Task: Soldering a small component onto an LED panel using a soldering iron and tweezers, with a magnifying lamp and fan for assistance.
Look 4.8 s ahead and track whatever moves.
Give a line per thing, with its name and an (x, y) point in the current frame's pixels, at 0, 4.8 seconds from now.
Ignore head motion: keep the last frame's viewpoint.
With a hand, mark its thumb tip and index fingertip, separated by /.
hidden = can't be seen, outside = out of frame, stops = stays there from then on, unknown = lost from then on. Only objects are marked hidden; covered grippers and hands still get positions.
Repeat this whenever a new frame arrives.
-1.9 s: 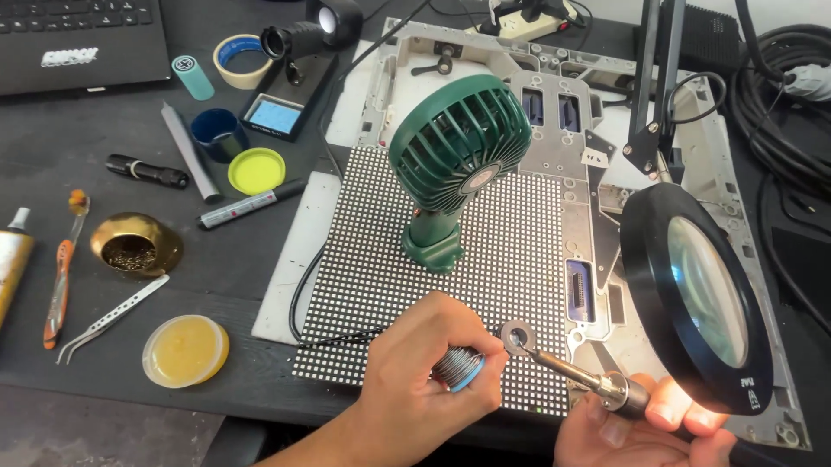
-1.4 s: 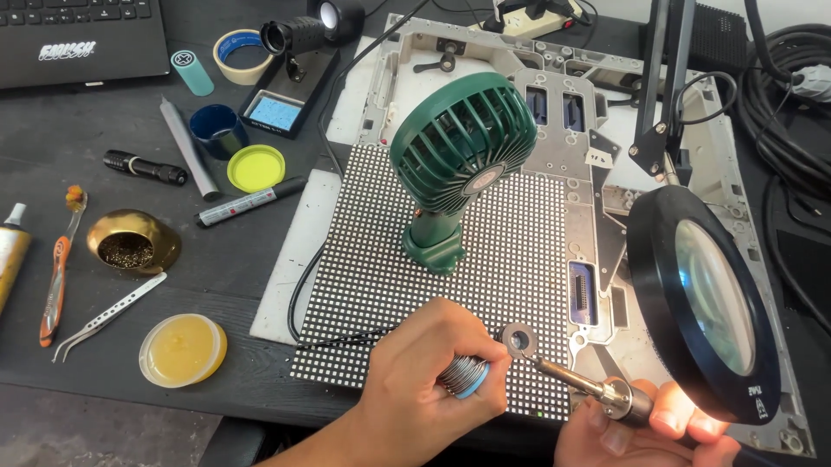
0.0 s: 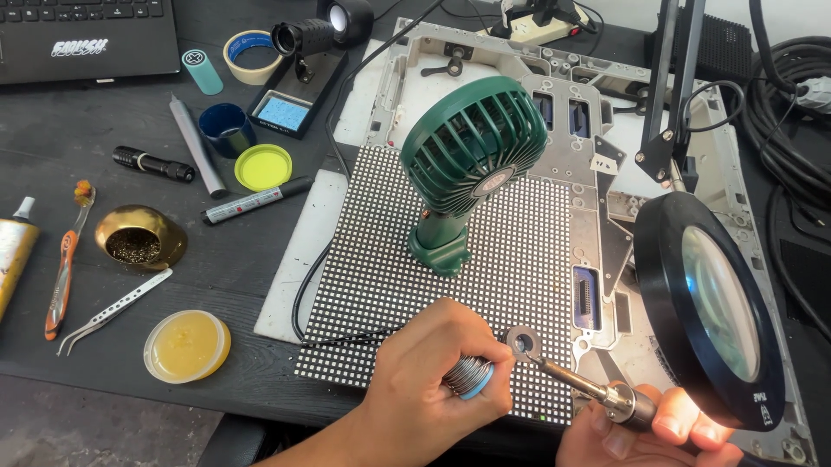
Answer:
soldering iron: (615, 400) outside
solder wire spool with blue ends: (470, 376) (455, 279)
black tweezers: (348, 340) (482, 415)
left hand: (508, 355)/(497, 358) (515, 421)/(511, 407)
right hand: (725, 447)/(699, 434) outside

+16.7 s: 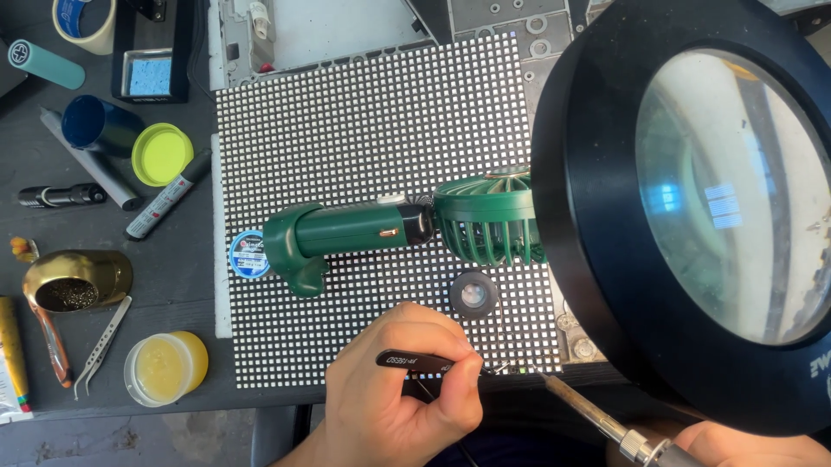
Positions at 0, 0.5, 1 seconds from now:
black tweezers: (428, 363) (439, 366) (456, 360)
left hand: (474, 354)/(464, 349) (488, 358)/(477, 355) (501, 357)/(494, 350)

